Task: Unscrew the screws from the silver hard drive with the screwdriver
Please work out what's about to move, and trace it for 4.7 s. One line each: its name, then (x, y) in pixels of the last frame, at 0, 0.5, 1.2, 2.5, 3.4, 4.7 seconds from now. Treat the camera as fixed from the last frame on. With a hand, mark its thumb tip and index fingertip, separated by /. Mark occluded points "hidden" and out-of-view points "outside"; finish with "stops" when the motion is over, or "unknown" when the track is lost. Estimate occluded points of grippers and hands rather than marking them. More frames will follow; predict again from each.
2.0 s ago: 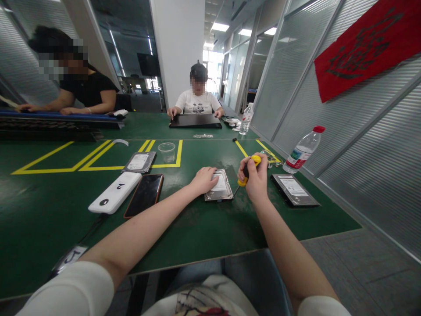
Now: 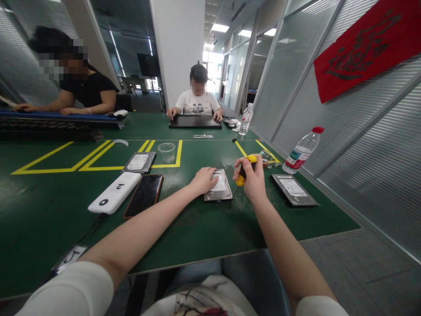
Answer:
yellow and black screwdriver: (242, 177) (241, 177) (241, 176) (242, 177) (243, 176) (249, 172)
silver hard drive: (218, 185) (218, 185) (217, 186) (218, 185) (218, 185) (221, 204)
left hand: (217, 177)/(217, 170) (217, 177)/(216, 170) (217, 177)/(216, 170) (216, 177)/(216, 170) (217, 177)/(216, 170) (216, 192)/(215, 179)
right hand: (244, 159)/(247, 161) (242, 160)/(247, 161) (251, 157)/(241, 158) (245, 160)/(244, 161) (251, 157)/(246, 161) (257, 147)/(253, 155)

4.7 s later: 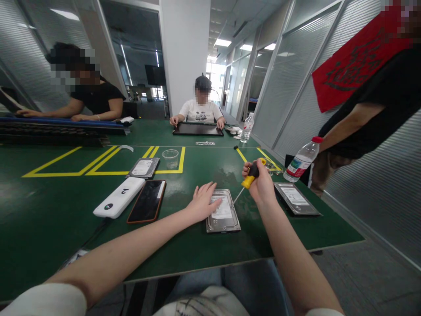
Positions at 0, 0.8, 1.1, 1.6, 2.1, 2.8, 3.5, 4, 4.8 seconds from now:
yellow and black screwdriver: (250, 179) (214, 170) (213, 171) (212, 171) (211, 169) (211, 169) (212, 170) (209, 171) (208, 171)
left hand: (218, 198)/(216, 185) (210, 199)/(208, 189) (210, 199)/(206, 191) (210, 199)/(205, 193) (221, 225)/(221, 221) (220, 236)/(239, 227) stops
right hand: (258, 156)/(254, 163) (214, 158)/(218, 157) (212, 159)/(215, 158) (209, 160)/(212, 155) (211, 160)/(214, 152) (215, 160)/(211, 152) (212, 160)/(213, 154) (206, 164)/(208, 157) (209, 163)/(209, 153)

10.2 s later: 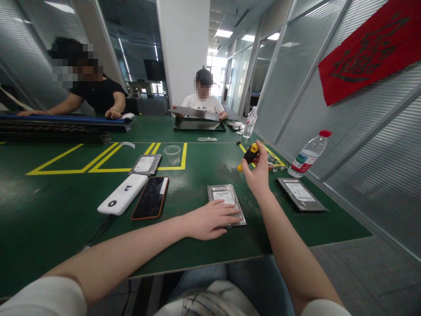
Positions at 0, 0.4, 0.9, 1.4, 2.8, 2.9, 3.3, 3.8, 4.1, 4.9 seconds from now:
right hand: (242, 160)/(253, 140) (239, 163)/(245, 144) (243, 158)/(249, 149) stops

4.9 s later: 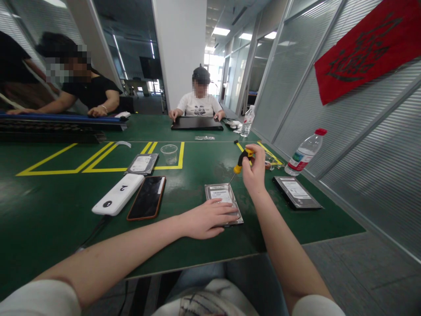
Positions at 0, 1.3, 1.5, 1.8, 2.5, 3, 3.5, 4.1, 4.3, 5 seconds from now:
yellow and black screwdriver: (240, 165) (238, 165) (238, 163) (239, 162) (219, 173) (219, 171) (212, 171) (216, 170) (215, 171) (212, 172)
silver hard drive: (223, 204) (224, 204) (223, 204) (223, 197) (221, 192) stops
left hand: (222, 230)/(241, 221) (222, 230)/(241, 221) (222, 230)/(242, 221) (223, 221)/(235, 211) (219, 214)/(236, 210) stops
right hand: (245, 158)/(245, 148) (246, 158)/(243, 147) (237, 159)/(244, 143) (240, 159)/(255, 143) (217, 171)/(224, 153) (223, 162)/(224, 154) (215, 158)/(215, 153) (224, 158)/(219, 152) (221, 158)/(218, 153) (219, 162)/(214, 153)

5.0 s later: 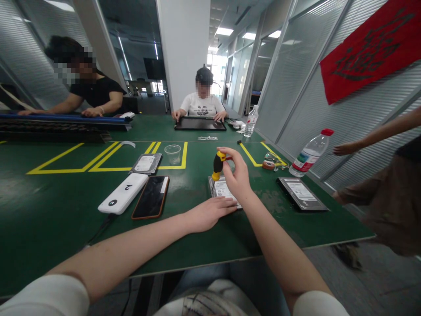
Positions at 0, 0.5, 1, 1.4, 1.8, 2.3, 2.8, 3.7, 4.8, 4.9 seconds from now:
yellow and black screwdriver: (216, 172) (219, 171) (218, 173) (217, 172) (241, 161) (248, 169) stops
right hand: (223, 162)/(218, 153) (221, 163)/(221, 153) (222, 163)/(220, 155) (220, 162)/(221, 153) (239, 155)/(249, 139) (246, 160)/(254, 146) (248, 160)/(252, 149) (253, 161)/(253, 151) (255, 159)/(259, 154) (258, 159)/(259, 153)

